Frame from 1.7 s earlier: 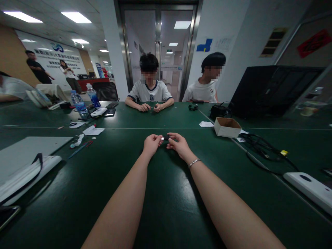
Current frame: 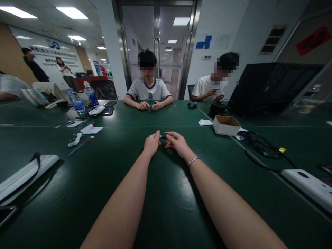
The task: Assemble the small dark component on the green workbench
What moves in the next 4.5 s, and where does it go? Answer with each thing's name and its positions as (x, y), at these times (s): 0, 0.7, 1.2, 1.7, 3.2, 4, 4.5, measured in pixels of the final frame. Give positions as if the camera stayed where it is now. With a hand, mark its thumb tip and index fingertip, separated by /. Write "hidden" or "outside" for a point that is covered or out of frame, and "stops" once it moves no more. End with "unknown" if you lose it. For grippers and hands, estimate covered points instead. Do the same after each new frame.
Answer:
left hand: (159, 131)/(159, 142) (158, 131)/(159, 140) (158, 133)/(159, 133) (157, 134)/(160, 132) (158, 134)/(160, 133) (158, 135)/(160, 133) (159, 133)/(162, 135)

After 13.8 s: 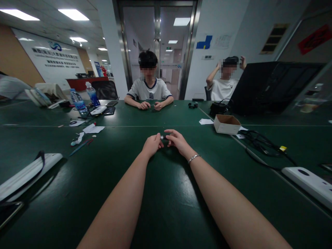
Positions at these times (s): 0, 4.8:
small black component with a metal tip: (164, 137) (170, 140)
left hand: (160, 133)/(161, 144) (119, 169)/(121, 156)
right hand: (166, 136)/(165, 132) (166, 143)/(167, 139)

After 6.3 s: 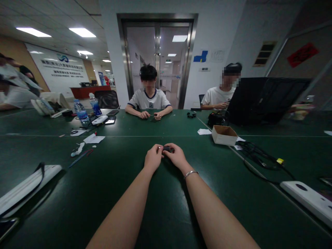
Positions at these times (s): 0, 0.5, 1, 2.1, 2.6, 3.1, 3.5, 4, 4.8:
right hand: (164, 152)/(164, 147) (165, 148)/(164, 145) (165, 149)/(164, 144) (164, 150)/(164, 143) (165, 151)/(165, 144) (164, 146)/(165, 146) stops

